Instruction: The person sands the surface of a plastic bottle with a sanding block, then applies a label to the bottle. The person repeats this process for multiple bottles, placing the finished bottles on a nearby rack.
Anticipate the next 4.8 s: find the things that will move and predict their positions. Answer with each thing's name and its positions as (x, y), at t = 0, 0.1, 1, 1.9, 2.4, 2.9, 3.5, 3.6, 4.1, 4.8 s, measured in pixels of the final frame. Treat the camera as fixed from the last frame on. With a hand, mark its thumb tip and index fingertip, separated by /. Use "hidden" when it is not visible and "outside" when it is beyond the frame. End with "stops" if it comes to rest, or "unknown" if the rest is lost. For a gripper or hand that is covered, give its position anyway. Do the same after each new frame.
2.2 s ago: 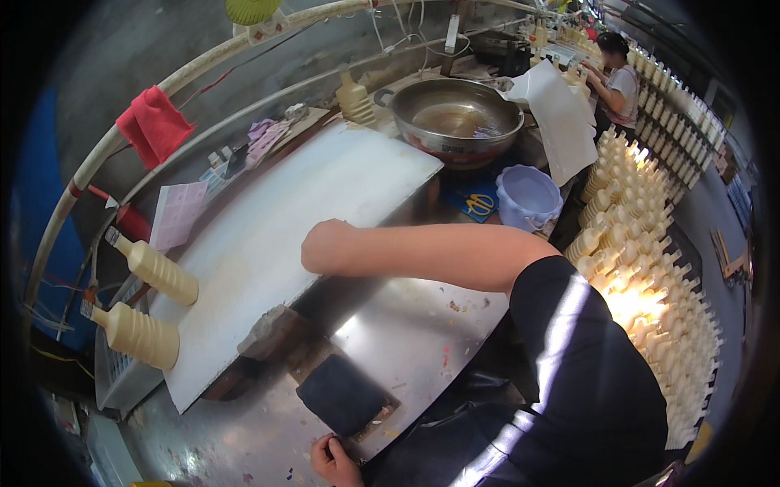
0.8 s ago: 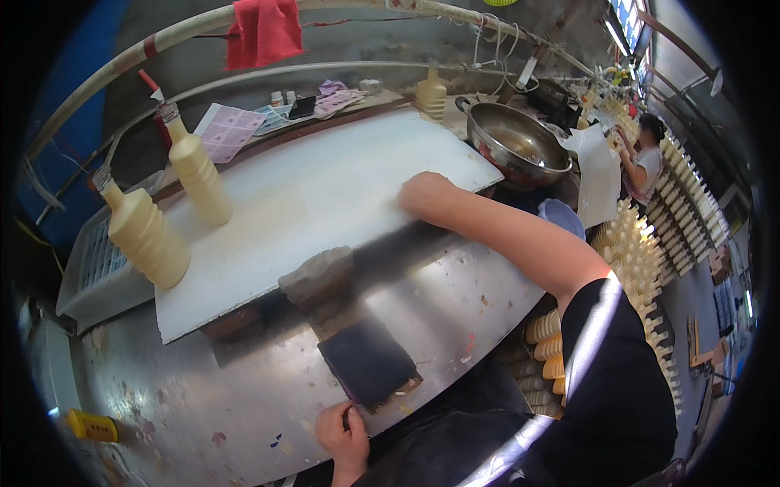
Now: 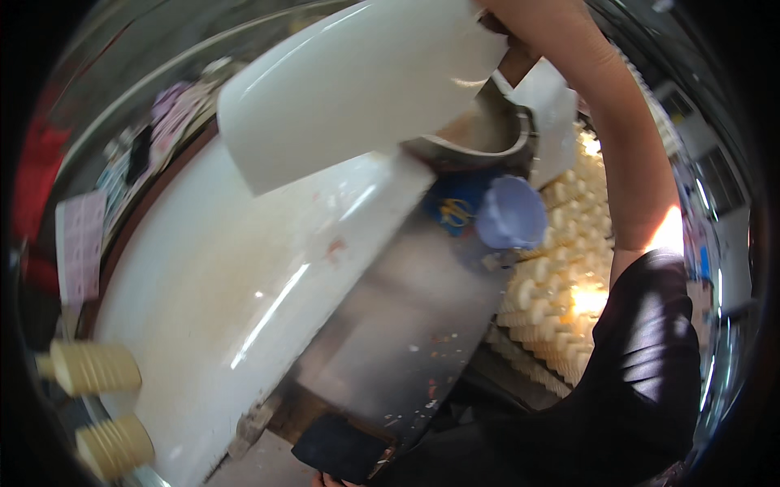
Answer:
white backing paper sheet: (360, 91) (437, 52) (469, 92) (510, 83) (510, 83) (510, 83) hidden hidden hidden hidden
small brown scraper: (514, 58) (563, 28) (501, 129) (446, 263) (390, 368) (395, 362) (404, 361) stops
left hand: (348, 470)/(325, 467) (345, 463)/(323, 460) (322, 425)/(305, 416) (356, 480)/(332, 468) (330, 481)/(318, 471) unknown
right hand: outside outside (487, 101)/(480, 94) (533, 135)/(519, 126) (395, 354)/(386, 353) (391, 343)/(375, 335) (397, 338)/(385, 334) (396, 335)/(384, 332) (396, 331)/(381, 330) (397, 323)/(382, 319)

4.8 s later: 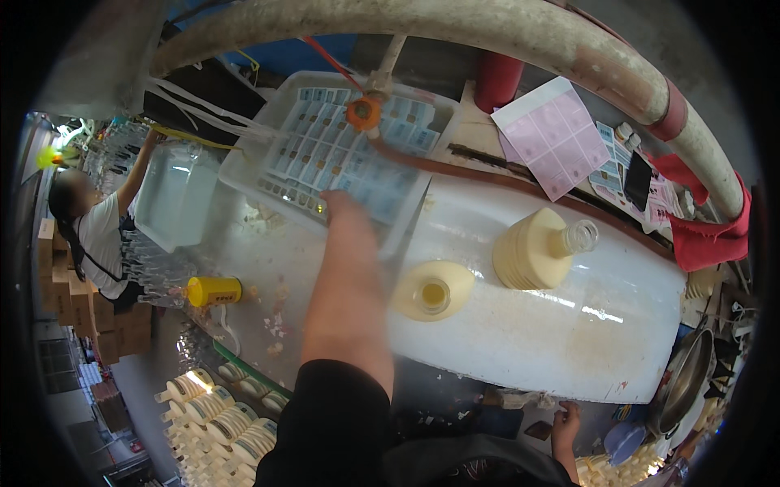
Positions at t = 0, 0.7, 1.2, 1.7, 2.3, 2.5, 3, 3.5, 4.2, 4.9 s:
gold and blue label sheets: hidden hidden hidden hidden hidden hidden hidden (359, 199) (324, 196) (315, 265)
blue label sheet: hidden hidden hidden hidden hidden hidden hidden hidden (311, 167) (265, 236)
blue label sheet: hidden hidden hidden hidden hidden hidden hidden hidden (367, 141) (337, 214)
left hand: (356, 222)/(344, 207) (350, 208)/(338, 196) (348, 212)/(337, 197) (322, 172)/(337, 165) (344, 162)/(355, 156) (347, 161)/(355, 158) (344, 162)/(351, 161) (321, 163)/(327, 160) (274, 160)/(278, 158) (208, 261)/(213, 246)
right hand: (560, 415)/(562, 405) (562, 417)/(563, 409) (560, 420)/(562, 411) (561, 421)/(562, 413) (559, 421)/(561, 413) (560, 422)/(562, 413) (559, 426)/(561, 418) (559, 426)/(561, 419) (556, 427)/(558, 420) (560, 421)/(561, 413)

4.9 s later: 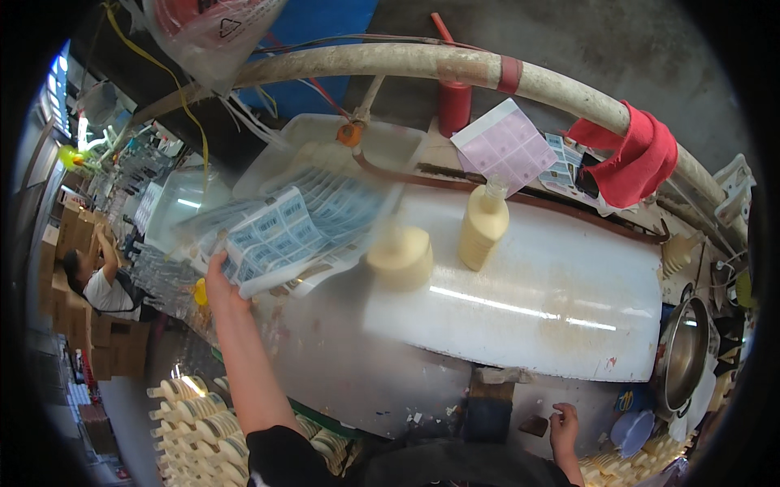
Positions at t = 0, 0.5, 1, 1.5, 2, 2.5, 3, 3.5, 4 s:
gold and blue label sheets: (311, 270) (305, 365) (506, 452) (634, 316) (584, 297) (597, 297) stops
blue label sheet: (271, 237) (238, 338) (470, 421) (588, 329) (546, 328) (555, 337) (550, 343) (569, 345) (429, 337)
blue label sheet: (329, 209) (322, 241) stops
left hand: (222, 251)/(226, 243) (168, 362)/(176, 335) (362, 457)/(359, 421) (587, 390)/(587, 357) (546, 408)/(536, 396) (522, 312)/(517, 287) (544, 289)/(558, 257) (553, 298)/(560, 289) (299, 328)/(296, 298)
right hand: (556, 416)/(556, 408) (514, 407)/(506, 397) (561, 425)/(529, 413) (646, 317)/(639, 296) (627, 349)/(624, 335) (611, 335)/(623, 315) (607, 350)/(611, 344) (632, 364)/(633, 345) (547, 285)/(533, 270)

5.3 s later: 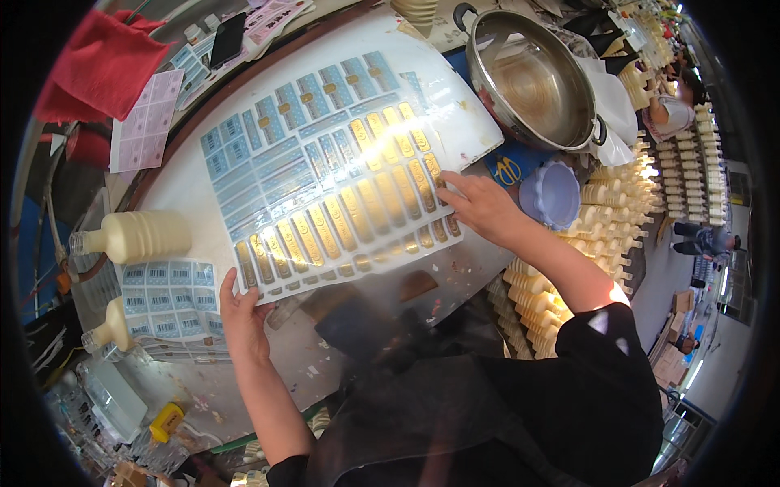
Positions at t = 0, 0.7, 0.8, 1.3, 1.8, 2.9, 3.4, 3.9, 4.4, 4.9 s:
small brown scraper: (417, 285) (417, 285) (417, 285) (417, 285) (417, 285) hidden hidden hidden (458, 286) (267, 265)
gold and blue label sheets: (329, 183) (333, 181) (330, 184) (340, 188) (346, 187) (427, 237) (435, 251) (434, 253) (430, 265) (430, 265)
left hand: (253, 289)/(237, 270) (220, 280)/(249, 262) (217, 279)/(249, 260) (237, 267)/(250, 256) (244, 264)/(249, 241) (399, 329)/(405, 314) (400, 312)/(404, 301) (408, 303)/(416, 288) (274, 353)/(276, 343) (194, 351)/(193, 341)
right hand: (461, 212)/(442, 191) (450, 173)/(440, 166) (459, 175)/(450, 169) (472, 240)/(465, 232) (455, 204)/(442, 193) (517, 227)/(515, 221) (452, 321)/(443, 311) (429, 302)/(423, 289) (453, 277)/(444, 277) (230, 255)/(224, 229)

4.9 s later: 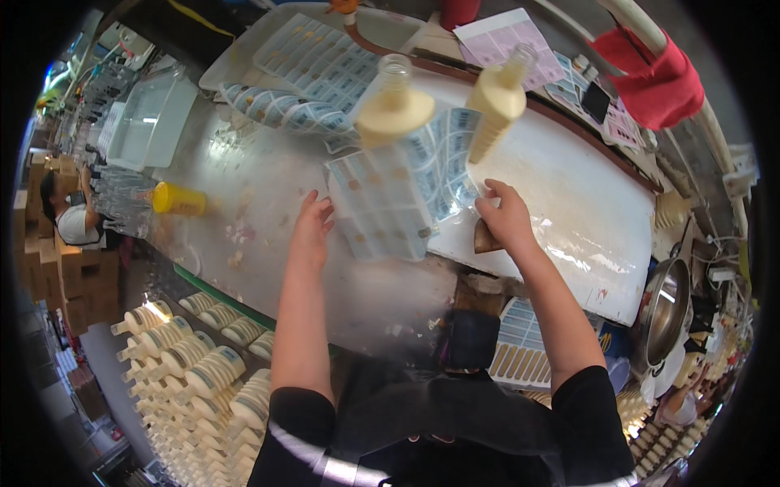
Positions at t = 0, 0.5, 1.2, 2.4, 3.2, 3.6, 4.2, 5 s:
small brown scraper: (486, 237) (472, 227) (447, 207) (603, 284) hidden hidden (578, 299) (514, 307)
blue label sheet: (400, 189) (383, 202) (351, 222) (565, 246) (556, 259) (553, 256) (583, 259) (583, 259)
blue label sheet: (286, 112) (286, 112) (286, 112) (286, 112) (286, 112) (286, 112) (286, 112) (280, 146)
left hand: (324, 202)/(315, 191) (317, 226)/(322, 208) (277, 295)/(272, 267) (538, 215)/(552, 199) (535, 245)/(550, 224) (535, 248)/(549, 228) (268, 145)/(266, 150) (227, 161)/(235, 141)
right hand: (480, 201)/(488, 181) (472, 192)/(477, 176) (451, 173)/(459, 157) (611, 247)/(617, 236) (562, 243)/(558, 231) (562, 242)/(558, 228) (586, 263)/(583, 247) (501, 265)/(495, 257)

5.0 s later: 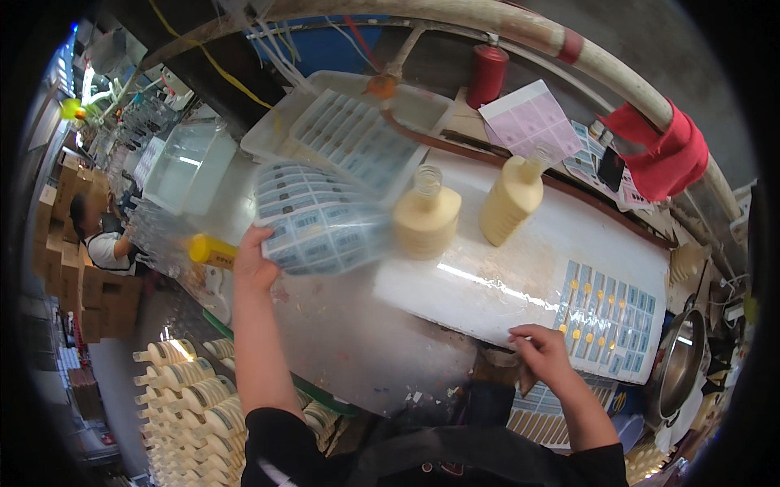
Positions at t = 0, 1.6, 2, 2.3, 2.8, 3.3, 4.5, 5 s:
small brown scraper: (526, 379) (648, 358) (676, 310) (679, 311) (592, 303) (593, 297) (586, 372) (573, 388)
blue label sheet: (319, 222) (612, 337) (637, 332) (641, 336) (595, 337) (597, 333) (600, 315) (600, 315)
left hand: (269, 229)/(277, 210) (544, 371)/(552, 345) (571, 394)/(576, 372) (578, 404)/(581, 383) (607, 380)/(610, 378) (602, 372)/(606, 376) (328, 142)/(336, 142) (341, 182)/(339, 179)
right hand: (518, 340)/(512, 333) (652, 327)/(647, 317) (687, 284)/(677, 266) (688, 287)/(677, 272) (598, 276)/(593, 278) (594, 268)/(583, 261) (584, 335)/(584, 330) (579, 354)/(578, 348)

